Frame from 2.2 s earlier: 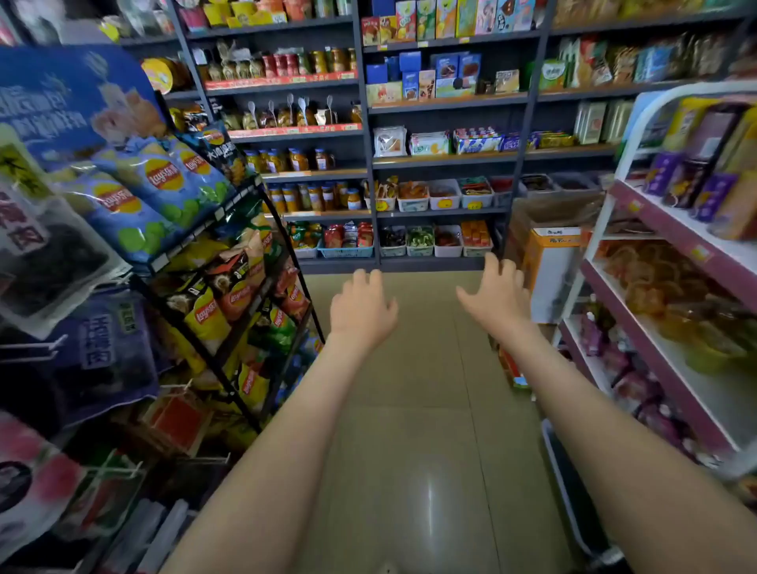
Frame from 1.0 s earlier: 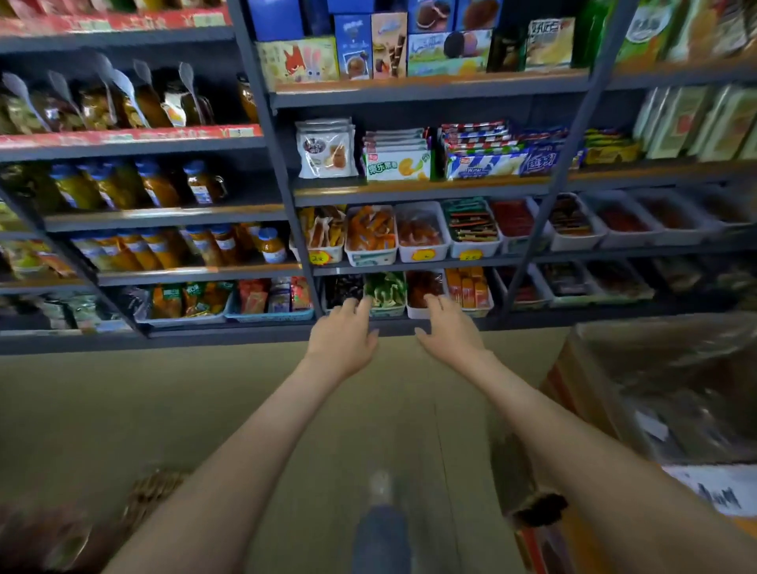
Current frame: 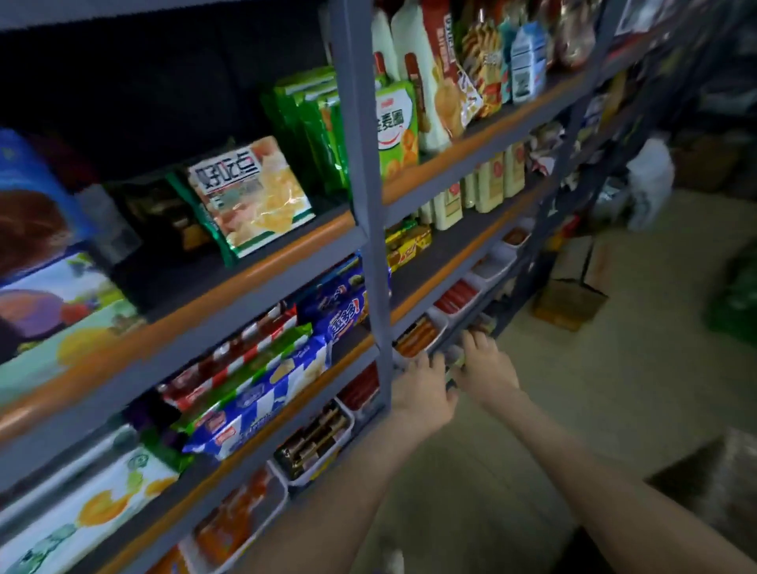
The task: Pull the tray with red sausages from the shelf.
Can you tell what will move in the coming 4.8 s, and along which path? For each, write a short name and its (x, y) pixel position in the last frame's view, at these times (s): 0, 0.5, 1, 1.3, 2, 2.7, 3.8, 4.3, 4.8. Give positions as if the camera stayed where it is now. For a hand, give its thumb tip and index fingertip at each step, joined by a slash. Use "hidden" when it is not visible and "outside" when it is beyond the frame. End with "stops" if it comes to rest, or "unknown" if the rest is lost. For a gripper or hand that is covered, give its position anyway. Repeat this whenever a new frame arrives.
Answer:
white plastic tray of red sausages: (457, 297) (457, 297) (457, 297) (457, 297) (457, 297) (457, 297) (462, 300) (466, 299) (472, 307)
left hand: (452, 383)/(437, 352) (523, 315)/(517, 294) (568, 253)/(560, 240) (576, 228)/(564, 217) (547, 238)/(525, 230) (514, 288)/(497, 273) (496, 332)/(473, 327) (472, 329)/(458, 327) (476, 341)/(472, 345)
right hand: (453, 364)/(461, 332) (535, 297)/(549, 277) (576, 246)/(578, 225) (577, 217)/(576, 198) (549, 226)/(528, 215) (503, 269)/(488, 262) (503, 319)/(498, 316) (494, 298)/(472, 280) (501, 306)/(488, 279)

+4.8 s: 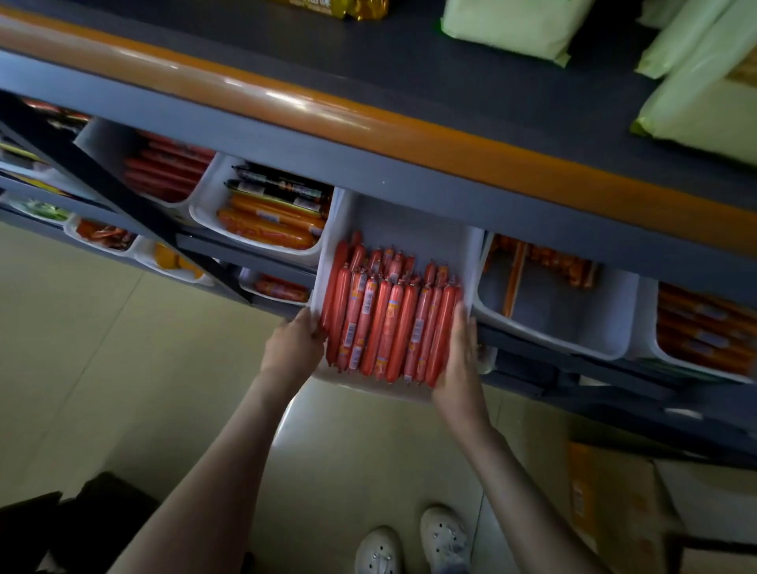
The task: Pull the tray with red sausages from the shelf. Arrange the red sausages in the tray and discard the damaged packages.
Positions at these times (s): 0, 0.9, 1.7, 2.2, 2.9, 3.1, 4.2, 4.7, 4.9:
white plastic tray of red sausages: (393, 296) (402, 309) (338, 435) (320, 425) (322, 409) (324, 410) (346, 421) stops
left hand: (314, 328)/(311, 324) (330, 361)/(347, 317) (294, 517)/(292, 467) (303, 476)/(290, 446) (317, 448)/(300, 421) (321, 447)/(298, 405) (345, 429)/(352, 412) (352, 421)/(339, 416) (348, 432)/(348, 435)
right hand: (431, 357)/(465, 299) (452, 381)/(443, 325) (421, 477)/(378, 442) (376, 434)/(344, 418) (367, 383)/(343, 360) (371, 383)/(347, 365) (376, 423)/(377, 410) (353, 415)/(351, 414) (358, 409)/(352, 410)

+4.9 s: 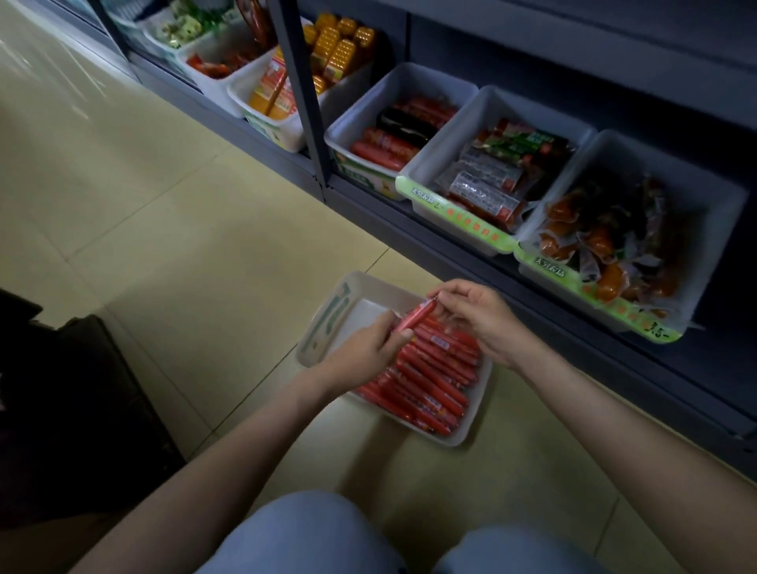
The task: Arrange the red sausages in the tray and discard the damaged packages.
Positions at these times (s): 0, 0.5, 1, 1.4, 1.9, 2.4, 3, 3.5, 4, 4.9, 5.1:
red sausage stick: (413, 318) (413, 310) (403, 311) (405, 317) (345, 321) stops
red sausage stick: hidden hidden hidden hidden hidden hidden (376, 312) (387, 326) (380, 316) (375, 304) (341, 315)
left hand: (413, 325)/(407, 338) (390, 322)/(403, 338) (414, 307)/(420, 325) (401, 317)/(412, 340) (341, 328)/(330, 329) (339, 336)/(335, 323) (402, 326)/(416, 336) (409, 323)/(416, 334) (389, 312)/(410, 324) (395, 338)/(406, 343) (351, 328)/(342, 342)
right hand: (438, 300)/(427, 299) (444, 274)/(438, 284) (417, 274)/(408, 280) (409, 282)/(410, 288) (397, 345)/(407, 319) (409, 319)/(403, 305) (412, 271)/(407, 284) (430, 287)/(427, 286) (406, 327)/(370, 303) (409, 276)/(401, 276) (423, 330)/(426, 313)

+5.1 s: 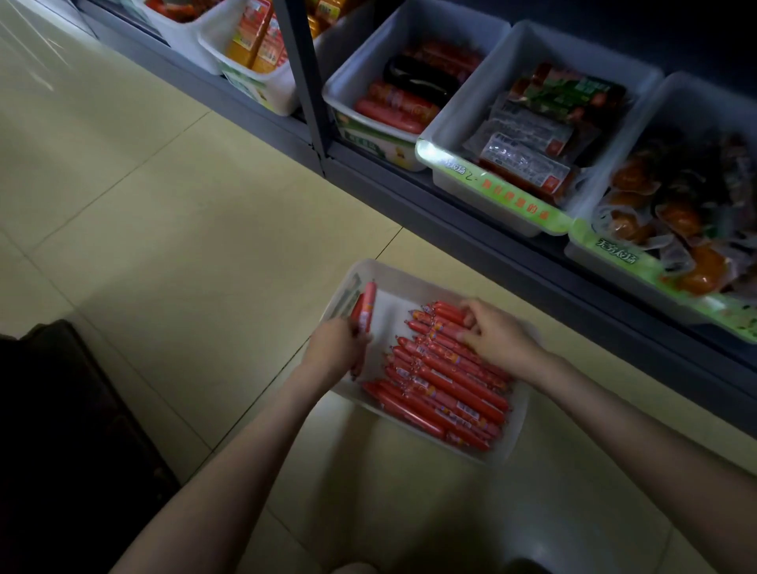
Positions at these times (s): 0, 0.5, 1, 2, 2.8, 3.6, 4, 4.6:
red sausage stick: (363, 328) (363, 318) (365, 325) (373, 351) stops
red sausage stick: hidden (449, 376) (455, 332) (457, 372) (461, 345) (437, 321) (400, 306) (359, 314)
left hand: (367, 331)/(358, 348) (346, 331)/(352, 323) (407, 310)/(416, 320) (450, 364)/(448, 368) (452, 340)/(448, 373) (377, 292)/(382, 294) (396, 294)/(401, 301) (367, 331)/(377, 287)
right hand: (455, 331)/(456, 308) (438, 381)/(439, 366) (445, 337)/(432, 317) (487, 301)/(492, 315) (453, 346)/(443, 340) (455, 332)/(459, 318) (415, 332)/(414, 294) (459, 358)/(468, 335)

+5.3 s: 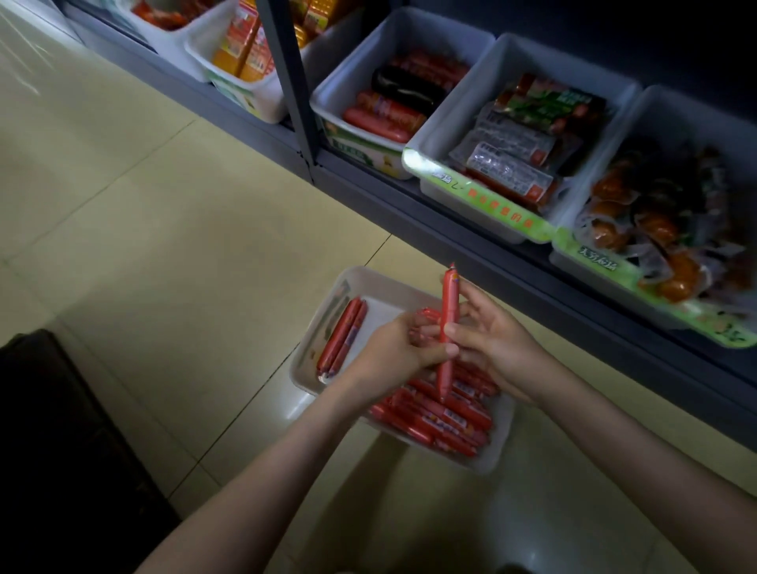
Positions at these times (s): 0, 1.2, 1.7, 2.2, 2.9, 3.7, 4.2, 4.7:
red sausage stick: (447, 334) (445, 350) (414, 316) (400, 315) (432, 361) (410, 346) (357, 340) (355, 342)
left hand: (459, 345)/(447, 328) (420, 340)/(436, 368) (400, 307)/(416, 318) (385, 307)/(392, 307) (439, 381)/(446, 386) (403, 349)/(412, 365) (348, 345)/(340, 342) (409, 366)/(409, 375)
right hand: (441, 327)/(441, 272) (442, 350)/(426, 341) (431, 359)/(422, 355) (449, 334)/(443, 327) (453, 303)/(455, 301) (411, 334)/(412, 332) (434, 394)/(422, 373) (422, 393)/(423, 388)

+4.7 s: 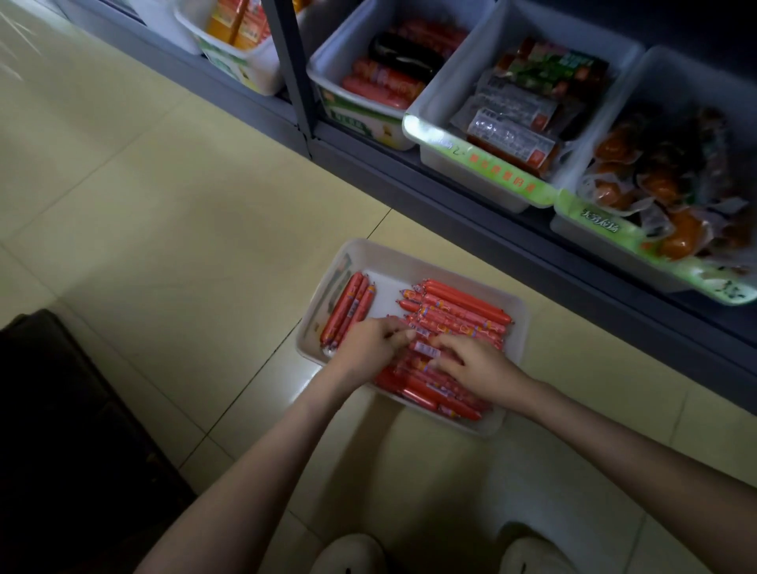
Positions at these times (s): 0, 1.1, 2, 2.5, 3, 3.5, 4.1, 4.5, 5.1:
red sausage stick: (428, 350) (430, 293) (428, 289) (369, 290) (377, 305) (382, 310) stops
red sausage stick: hidden hidden hidden hidden (433, 348) (428, 315) (447, 307) (464, 310) (456, 319)
left hand: (414, 332)/(414, 341) (393, 294)/(404, 275) (359, 295)/(349, 294) (361, 293)/(353, 300) (379, 299)/(363, 298) (383, 304)/(385, 309) (385, 317)/(382, 341) (427, 343)/(420, 376) (460, 316)/(472, 297)
right hand: (427, 359)/(428, 354) (475, 293)/(471, 283) (484, 292)/(496, 281) (439, 322)/(441, 299) (429, 350)/(419, 329) (446, 338)/(435, 314) (517, 275)/(488, 287) (471, 293)/(469, 288) (451, 304)/(446, 249)

